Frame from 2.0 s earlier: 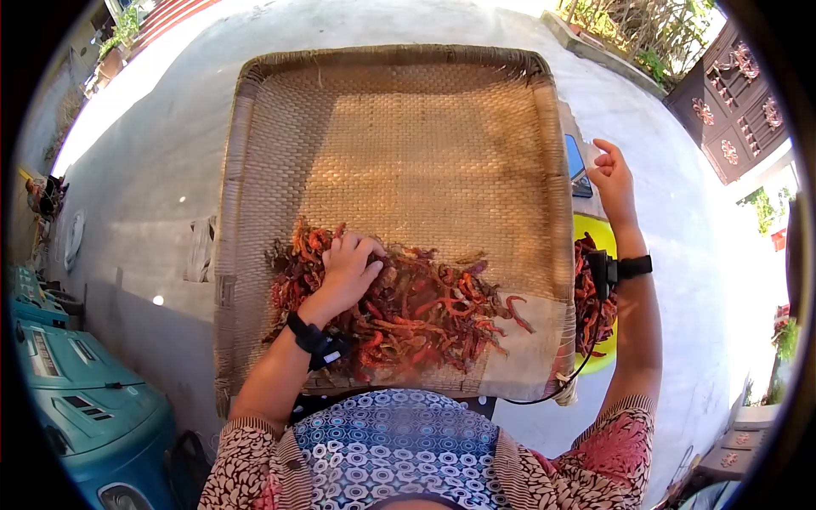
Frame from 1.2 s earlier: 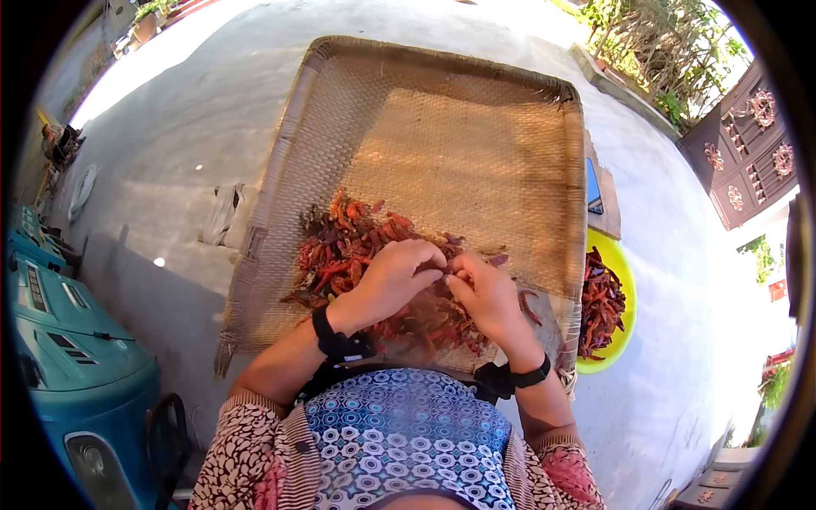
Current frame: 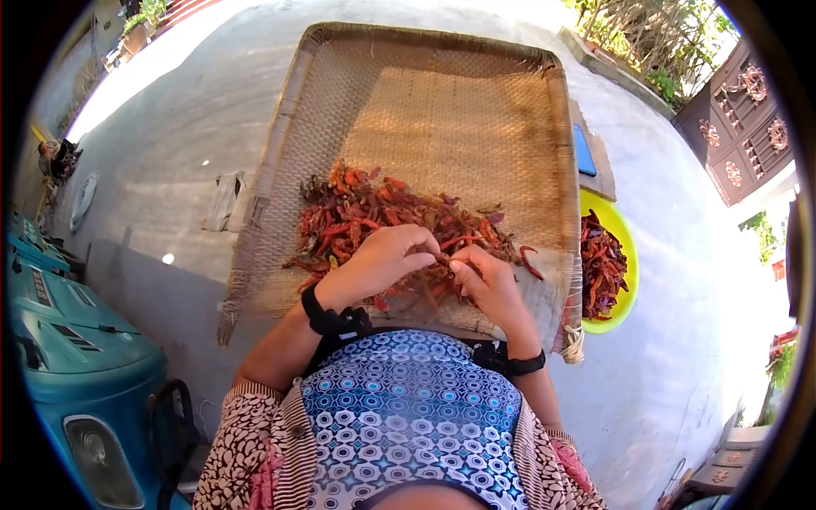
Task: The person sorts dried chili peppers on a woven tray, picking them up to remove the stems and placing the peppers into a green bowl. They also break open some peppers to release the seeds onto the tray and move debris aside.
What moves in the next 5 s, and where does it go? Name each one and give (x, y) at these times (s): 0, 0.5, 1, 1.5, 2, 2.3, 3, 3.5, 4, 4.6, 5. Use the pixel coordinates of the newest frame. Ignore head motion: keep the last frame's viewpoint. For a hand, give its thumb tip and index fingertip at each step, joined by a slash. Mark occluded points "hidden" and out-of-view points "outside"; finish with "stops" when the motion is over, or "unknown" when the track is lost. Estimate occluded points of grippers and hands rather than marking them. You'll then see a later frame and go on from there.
curved red chili pepper: (527, 261) (527, 261) (527, 261) (527, 261) (527, 264) (530, 254) (456, 280) hidden hidden hidden hidden
brownish red chili pepper: (442, 259) (621, 236) hidden hidden hidden hidden hidden hidden hidden hidden hidden
orange-red chili pepper: hidden hidden (453, 245) (587, 236) hidden hidden hidden hidden hidden hidden hidden
purple-red chili pepper: hidden hidden hidden hidden (432, 238) (436, 237) (434, 237) (430, 217) (432, 230) (451, 260) (449, 273)
left hand: (431, 259)/(433, 252) (418, 255)/(422, 244) (432, 250)/(431, 243) (421, 288)/(417, 270) (419, 247)/(412, 238) (424, 245)/(417, 239) (431, 246)/(427, 243) (425, 227)/(427, 228) (432, 237)/(433, 239) (437, 257)/(443, 251) (441, 273)/(440, 268)
right hand: (453, 264)/(453, 265) (614, 266)/(601, 252) (472, 260)/(472, 248) (584, 255)/(571, 249) (537, 279)/(541, 271) (537, 269)/(537, 268) (470, 279)/(468, 286) (548, 259)/(532, 254) (447, 279)/(443, 290) (538, 254)/(520, 255) (463, 275)/(461, 286)

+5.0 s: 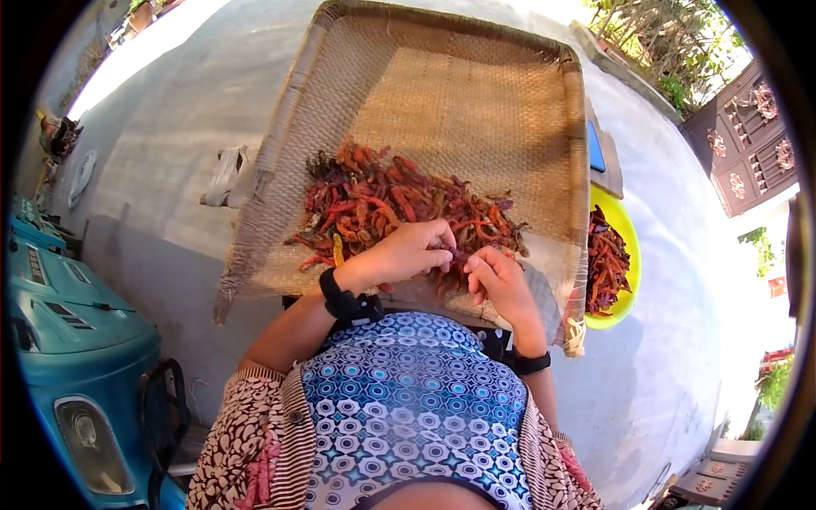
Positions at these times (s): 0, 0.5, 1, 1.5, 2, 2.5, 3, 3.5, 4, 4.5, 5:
short orange-brown chili pepper: hidden hidden (452, 250) (556, 234) hidden hidden hidden hidden hidden hidden hidden
red chili pepper: hidden hidden hidden hidden (463, 263) (565, 233) hidden hidden hidden hidden hidden
orange-red chili pepper: hidden hidden hidden hidden hidden hidden hidden (446, 245) (622, 317) (622, 317) hidden
small red chili pepper: hidden hidden hidden hidden hidden hidden hidden hidden (441, 215) (455, 252) hidden
left hand: (451, 256)/(449, 251) (431, 240)/(428, 232) (437, 246)/(433, 242) (445, 269)/(439, 258) (445, 267)/(442, 258) (398, 216)/(398, 205) (403, 212)/(402, 203) (436, 249)/(436, 232) (441, 222)/(443, 217) (455, 242)/(454, 243) (355, 191)/(351, 184)
right hand: (472, 260)/(469, 271) (600, 250)/(589, 243) (469, 249)/(466, 252) (570, 239)/(559, 238) (483, 262)/(481, 257) (579, 246)/(569, 245) (535, 241)/(527, 234) (465, 254)/(465, 262) (609, 250)/(595, 239) (456, 261)/(456, 265) (614, 241)/(605, 230)

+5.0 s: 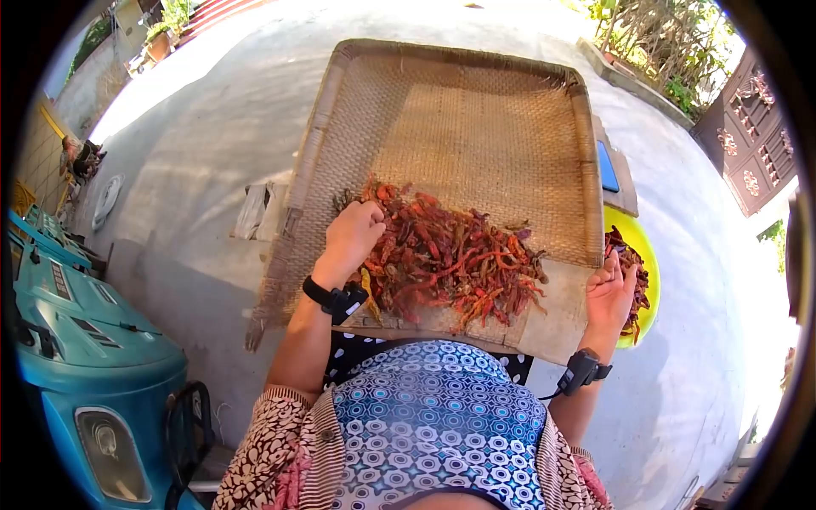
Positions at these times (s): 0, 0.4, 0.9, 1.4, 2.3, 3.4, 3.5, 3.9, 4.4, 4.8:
bright red chili pepper: hidden hidden (452, 260) (530, 245) hidden hidden hidden hidden hidden hidden
yellow chili pepper: (366, 286) (366, 286) (366, 286) (366, 286) (366, 286) hidden hidden (421, 246) (453, 251) (560, 217)
left hand: (381, 227)/(377, 220) (370, 236)/(367, 231) (441, 258)/(438, 257) (436, 249)/(432, 246) (380, 227)/(378, 219) (359, 277)/(359, 269) (359, 272)/(358, 265) (395, 266)/(395, 258) (401, 255)/(403, 252) (405, 234)/(394, 223)
right hand: (629, 260)/(620, 250) (532, 259)/(523, 254) (464, 261)/(462, 256) (550, 254)/(542, 251) (569, 252)/(556, 260) (509, 253)/(501, 250) (490, 257)/(484, 254) (431, 276)/(431, 266) (469, 234)/(463, 239) (584, 218)/(576, 214)

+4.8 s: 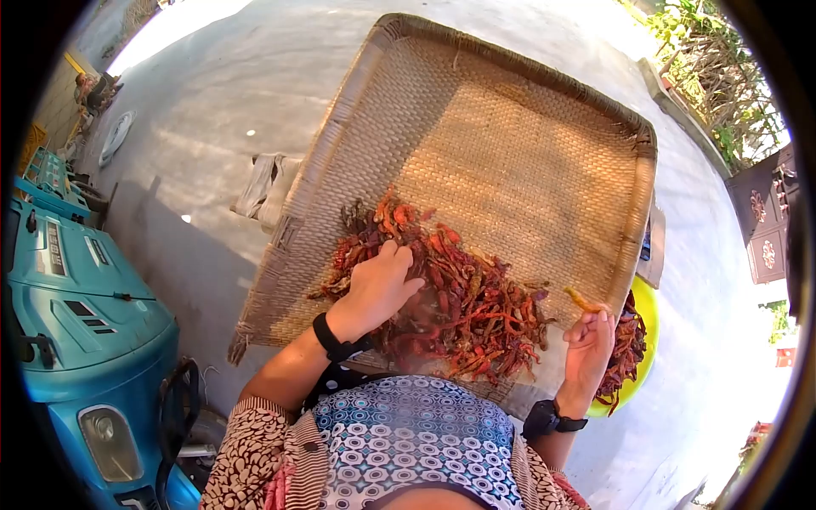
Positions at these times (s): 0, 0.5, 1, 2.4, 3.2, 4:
brown chili pepper: hidden hidden hidden (409, 255) (447, 308) (636, 327)
left hand: (416, 279)/(406, 265) (427, 290)/(426, 281) (432, 315)/(434, 310) (408, 269)/(404, 263) (433, 313)/(435, 309) (424, 315)/(427, 310)
right hand: (607, 314)/(600, 305) (557, 320)/(547, 304) (471, 316)/(468, 297) (510, 313)/(504, 301) (460, 322)/(460, 313) (635, 336)/(629, 328)

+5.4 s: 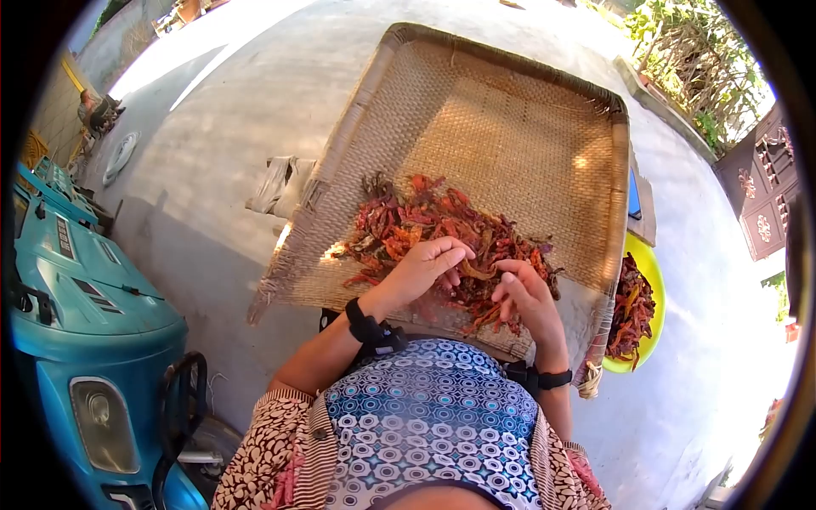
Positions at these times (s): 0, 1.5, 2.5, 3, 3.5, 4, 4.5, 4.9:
small dark chili pepper: hidden hidden (423, 235) (473, 280) (624, 263) hidden hidden hidden
orange chili pepper: hidden hidden hidden hidden hidden (462, 258) (511, 256) hidden
left hand: (462, 251)/(470, 259) (470, 263)/(477, 249) (426, 246)/(428, 224) (470, 289)/(473, 269) (397, 236)/(400, 230) (443, 258)/(442, 252) (417, 248)/(418, 237) (392, 244)/(395, 234)
right hand: (508, 273)/(497, 269) (478, 269)/(477, 263) (559, 259)/(552, 250) (477, 283)/(478, 282) (632, 276)/(625, 270) (515, 264)/(508, 255) (538, 263)/(531, 266) (645, 296)/(637, 284)

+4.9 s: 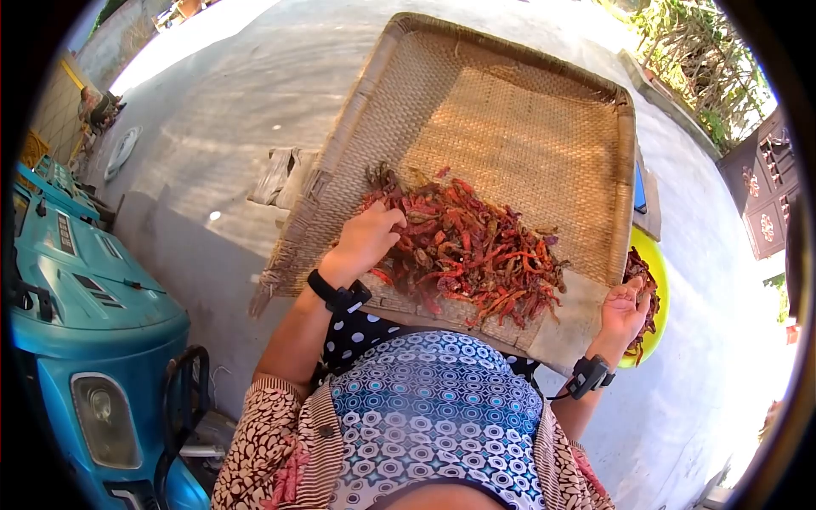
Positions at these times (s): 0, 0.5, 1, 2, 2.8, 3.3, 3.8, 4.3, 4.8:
red chili pepper: hidden (474, 263) (643, 257) hidden hidden hidden hidden hidden hidden
thin brown chili pepper: hidden hidden hidden hidden (456, 236) (469, 259) (525, 254) hidden hidden
crimson chili pepper: hidden hidden hidden hidden hidden hidden (460, 256) (481, 265) (575, 248)
left hand: (395, 235)/(399, 225) (453, 265)/(455, 259) (390, 243)/(393, 231) (436, 244)/(433, 228) (443, 246)/(444, 232) (462, 263)/(463, 250) (455, 241)/(452, 241) (476, 261)/(470, 259) (434, 237)/(433, 222)
right hand: (651, 291)/(643, 279) (486, 269)/(486, 256) (631, 272)/(614, 262) (539, 258)/(534, 258) (534, 250)/(527, 243) (481, 259)/(480, 261) (547, 262)/(543, 264) (517, 276)/(511, 269) (584, 260)/(575, 263)

